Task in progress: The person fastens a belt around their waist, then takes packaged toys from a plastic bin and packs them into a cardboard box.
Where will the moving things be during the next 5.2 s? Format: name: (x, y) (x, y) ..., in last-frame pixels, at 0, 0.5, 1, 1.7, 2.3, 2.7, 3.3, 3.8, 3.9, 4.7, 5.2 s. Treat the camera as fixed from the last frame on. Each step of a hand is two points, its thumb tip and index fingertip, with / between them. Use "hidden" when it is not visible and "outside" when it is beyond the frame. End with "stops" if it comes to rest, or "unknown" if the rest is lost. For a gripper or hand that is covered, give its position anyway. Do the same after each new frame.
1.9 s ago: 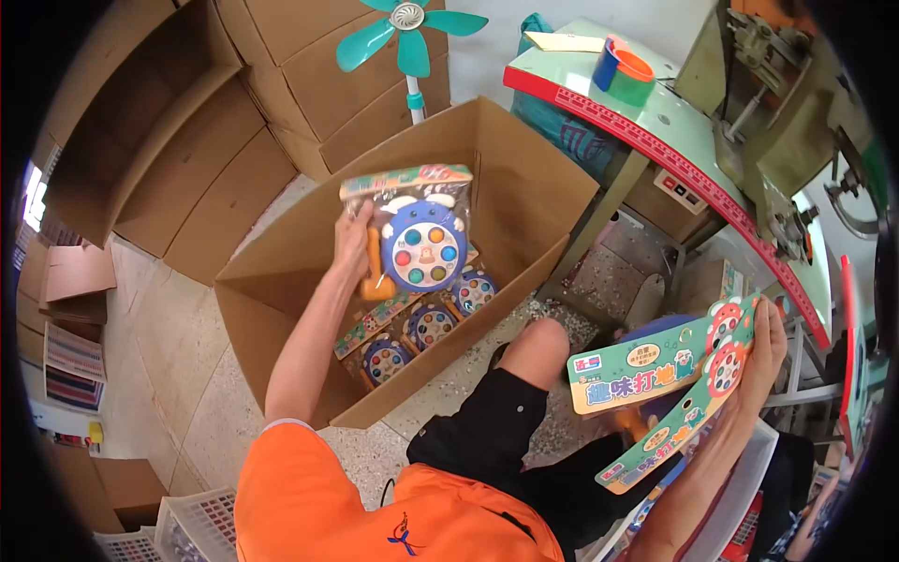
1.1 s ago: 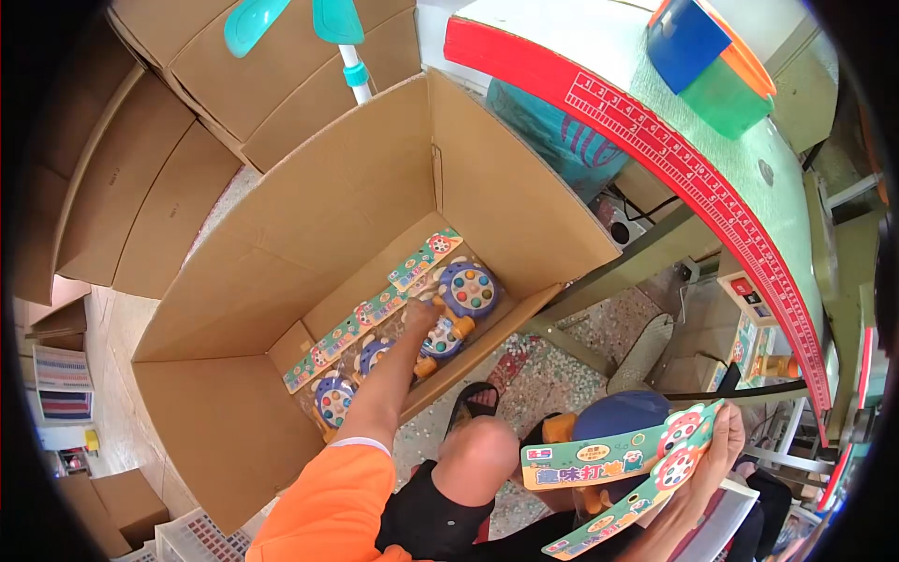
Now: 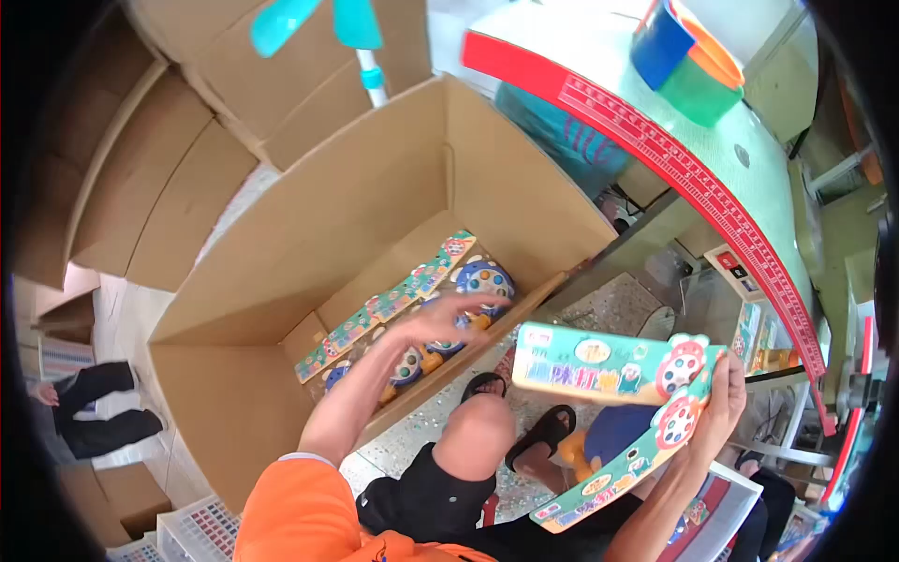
packaged blue whack-a-mole toy: (615, 400) (352, 353) (305, 353) (303, 353) (303, 353) (303, 353) (303, 353) hidden hidden hidden hidden
packaged blue whack-a-mole toy: (618, 457) (612, 501) (614, 465) (315, 326) (346, 321) (345, 313) (367, 357) hidden hidden hidden hidden
packaged blue whack-a-mole toy: hidden hidden hidden hidden hidden hidden hidden (621, 553) (621, 553) (604, 522) (639, 541)
left hand: (485, 344)/(501, 305) (307, 288)/(325, 288) (328, 370)/(331, 359) (356, 376)/(404, 336) (347, 356)/(332, 337) (373, 354)/(364, 322) (429, 326)/(434, 307) (673, 550)/(686, 543) (666, 550)/(680, 540) (680, 502)/(686, 495) (680, 501)/(687, 495)
right hand: (732, 360)/(724, 350) (784, 385)/(776, 364) (765, 379)/(756, 372) (489, 363)/(476, 336) (545, 411)/(544, 411) (570, 402)/(568, 405) (658, 553)/(656, 551) outside outside (596, 533)/(589, 539) (631, 554)/(625, 550)

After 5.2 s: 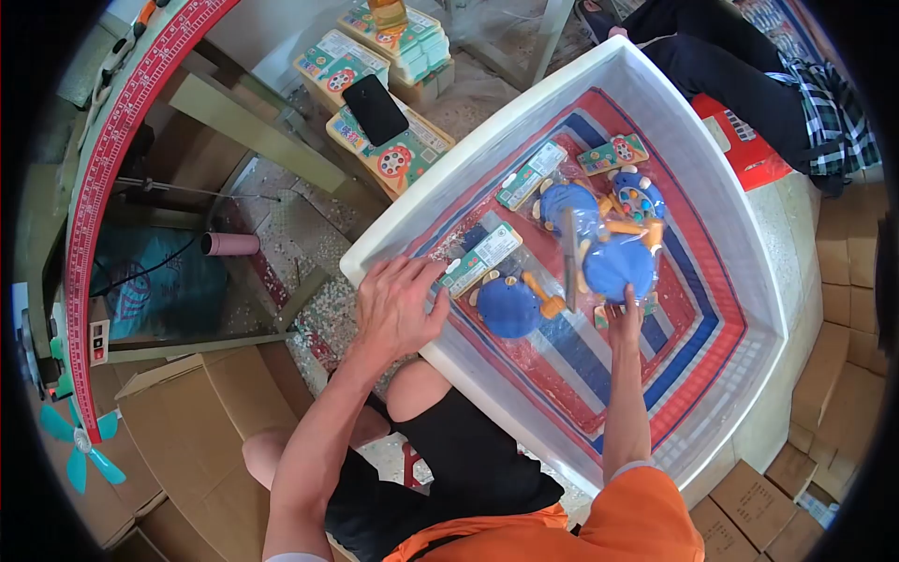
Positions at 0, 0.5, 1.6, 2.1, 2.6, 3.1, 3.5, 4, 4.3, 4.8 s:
packaged blue whack-a-mole toy: (565, 205) (565, 205) (565, 205) (565, 205) (539, 241) (575, 232) (690, 287) outside (315, 547) (218, 512)
packaged blue whack-a-mole toy: (504, 301) (504, 301) (504, 313) (530, 242) (509, 215) (548, 311) (641, 412) outside outside outside
packaged blue whack-a-mole toy: (614, 267) (523, 283) (523, 294) (562, 239) (535, 221) (555, 302) (652, 398) (523, 555) (445, 552) (382, 537)
left hand: (439, 290)/(440, 267) (439, 289)/(441, 268) (439, 287)/(439, 262) (439, 287)/(440, 261) (439, 276)/(442, 251) (446, 281)/(444, 253) (399, 379)/(403, 354) (276, 537)/(258, 516) outside/(201, 541) outside/(196, 538)
right hand: (626, 286)/(623, 286) (527, 318)/(526, 326) (508, 264)/(513, 237) (587, 229)/(584, 230) (574, 218)/(575, 220) (591, 274)/(591, 272) (694, 405)/(714, 383) outside outside outside

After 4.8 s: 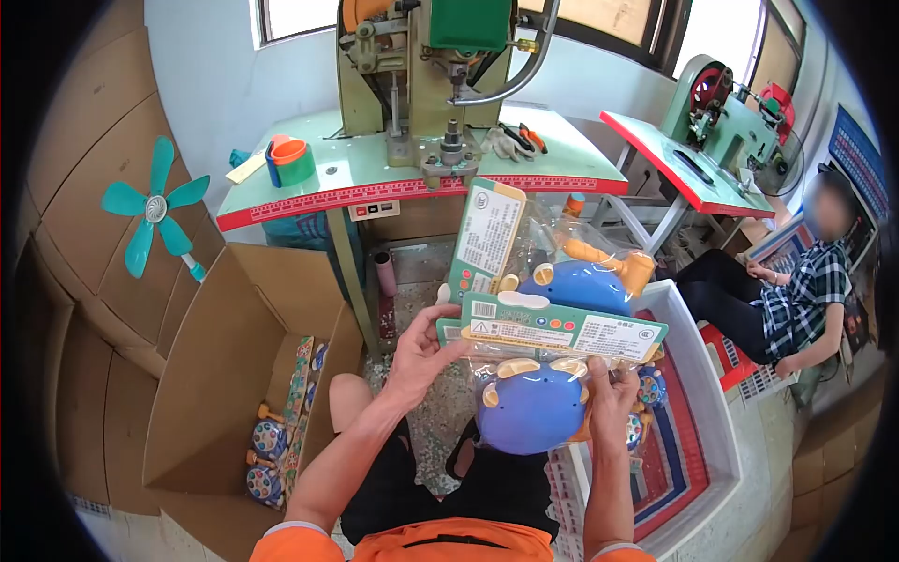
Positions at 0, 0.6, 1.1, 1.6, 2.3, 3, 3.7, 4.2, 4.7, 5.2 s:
packaged blue whack-a-mole toy: (565, 281) (561, 303) (499, 349) (498, 382) (466, 421) (482, 465) (459, 427) (401, 401) (361, 382) (392, 420)
packaged blue whack-a-mole toy: (525, 400) (519, 404) (496, 404) (432, 402) (400, 413) (427, 420) (458, 353) (406, 332) (381, 313) (379, 349)
packaged blue whack-a-mole toy: (534, 393) (527, 399) (486, 412) (426, 418) (373, 405) (409, 397) (464, 320) (404, 300) (384, 280) (376, 317)
left hand: (469, 345)/(457, 305) (468, 347)/(444, 303) (467, 333)/(484, 343) (421, 330)/(431, 324) (403, 345)/(410, 341) (439, 402)/(436, 384) (367, 320)/(373, 292) (352, 319)/(357, 304) (339, 331)/(337, 315) (327, 350)/(316, 327)
right hand: (592, 361)/(593, 347) (570, 375)/(575, 369) (532, 409)/(535, 398) (554, 443)/(567, 432) (573, 436)/(574, 433) (497, 399)/(487, 352) (545, 365)/(539, 358) (484, 339)/(483, 329) (447, 338)/(450, 324) (442, 378)/(437, 359)

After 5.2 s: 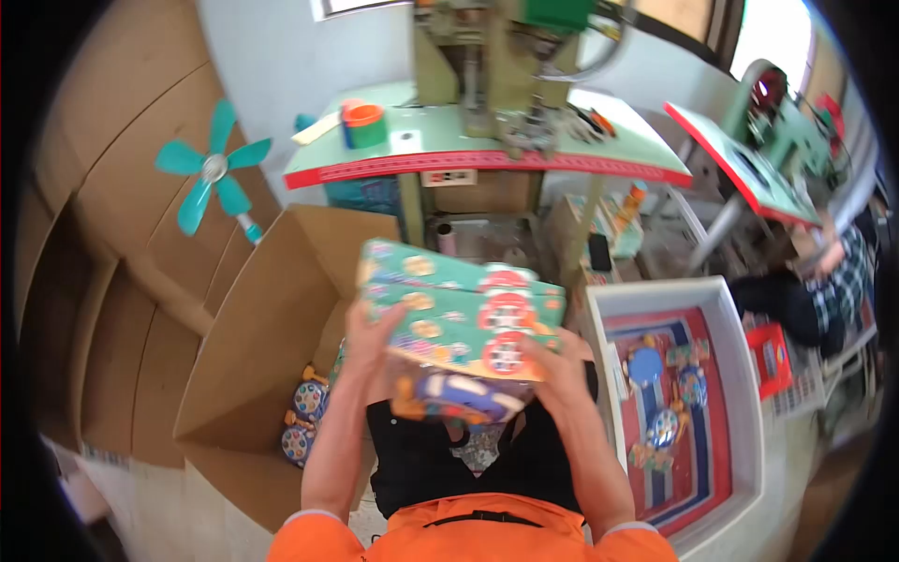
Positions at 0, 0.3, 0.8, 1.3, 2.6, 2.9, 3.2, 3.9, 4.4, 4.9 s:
packaged blue whack-a-mole toy: (461, 382) (432, 438) (525, 346) (556, 243) (549, 238) (570, 261) (576, 246) (575, 218) (572, 217) (593, 240)
packaged blue whack-a-mole toy: (457, 309) (409, 355) (509, 226) (536, 135) (535, 144) (534, 151) (541, 207) (531, 192) (527, 186) (485, 209)
packaged blue whack-a-mole toy: (457, 277) (405, 320) (506, 190) (532, 110) (527, 118) (506, 126) (453, 207) (442, 185) (439, 185) (432, 210)
left hand: (401, 307)/(390, 285) (353, 346)/(342, 326) (464, 228)/(430, 175) (501, 135)/(472, 99) (498, 143)/(471, 109) (478, 132)/(460, 107) (486, 121)/(470, 108) (488, 87)/(473, 107) (489, 87)/(477, 106) (451, 129)/(443, 130)
right hand: (519, 342)/(514, 323) (476, 361)/(473, 342) (586, 252)/(607, 207) (608, 152)/(617, 121) (605, 172)/(607, 166) (622, 165)/(618, 164) (625, 148)/(619, 147) (609, 126)/(604, 131) (609, 124)/(604, 130) (660, 169)/(650, 166)

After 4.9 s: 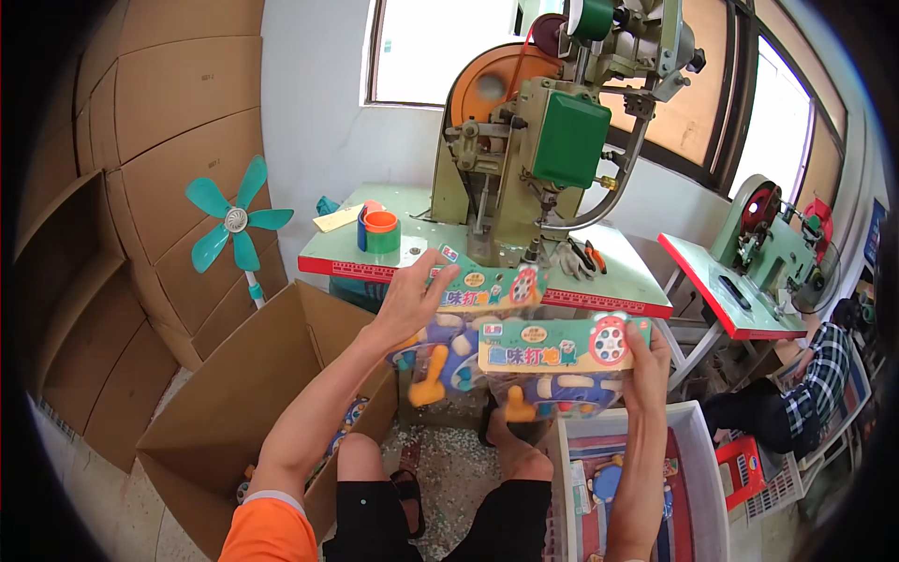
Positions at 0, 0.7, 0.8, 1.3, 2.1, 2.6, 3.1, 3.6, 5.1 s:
packaged blue whack-a-mole toy: (559, 379) (527, 329) (527, 326) (528, 327) (502, 396) (459, 479) (477, 510) (437, 492) (304, 428)
packaged blue whack-a-mole toy: (471, 344) (454, 350) (455, 343) (455, 354) (458, 380) (434, 459) (452, 494) (444, 463) (459, 431)
packaged blue whack-a-mole toy: (426, 337) (435, 327) (436, 323) (434, 327) (432, 380) (410, 438) (436, 478) (432, 431) (445, 425)
left hand: (454, 271)/(448, 269) (471, 263)/(485, 251) (471, 260)/(485, 247) (473, 257)/(485, 245) (463, 308)/(473, 293) (413, 384)/(401, 360) (391, 471)/(412, 450) (395, 434)/(405, 428) (323, 437)/(325, 417)
right hand: (628, 321)/(621, 317) (595, 251)/(584, 251) (592, 248)/(582, 249) (590, 250)/(581, 247) (570, 330)/(553, 326) (542, 424)/(530, 415) (550, 438)/(536, 428) (519, 442)/(513, 433) (491, 380)/(492, 382)

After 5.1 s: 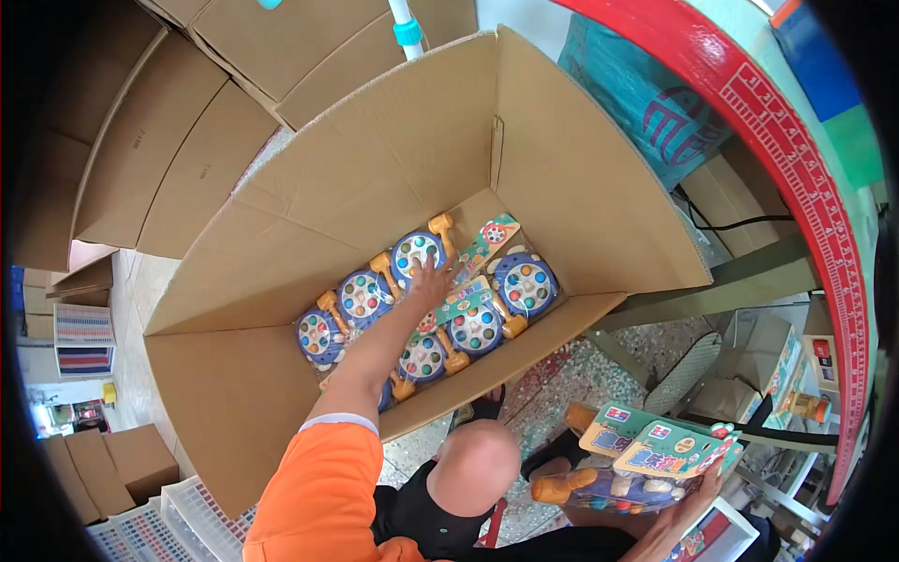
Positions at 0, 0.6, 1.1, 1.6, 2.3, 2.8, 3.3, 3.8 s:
packaged blue whack-a-mole toy: (632, 475) (643, 478) outside (376, 314) (483, 235) (479, 236) (480, 233) (475, 230)
packaged blue whack-a-mole toy: (625, 443) (639, 430) (675, 511) (662, 503) (649, 457) (643, 450) stops
left hand: (447, 292)/(463, 263) (514, 348)/(525, 312) (620, 555)/(655, 519) (410, 254)/(412, 249) (485, 271)/(490, 229) (475, 275)/(480, 232) (475, 268)/(477, 222) (484, 257)/(498, 208)
right hand: (722, 461)/(718, 446) (738, 485)/(738, 461) outside/(762, 537) (739, 524)/(743, 499) (727, 469)/(725, 455) (722, 462)/(724, 449) (724, 458)/(723, 451) (718, 446)/(711, 452)

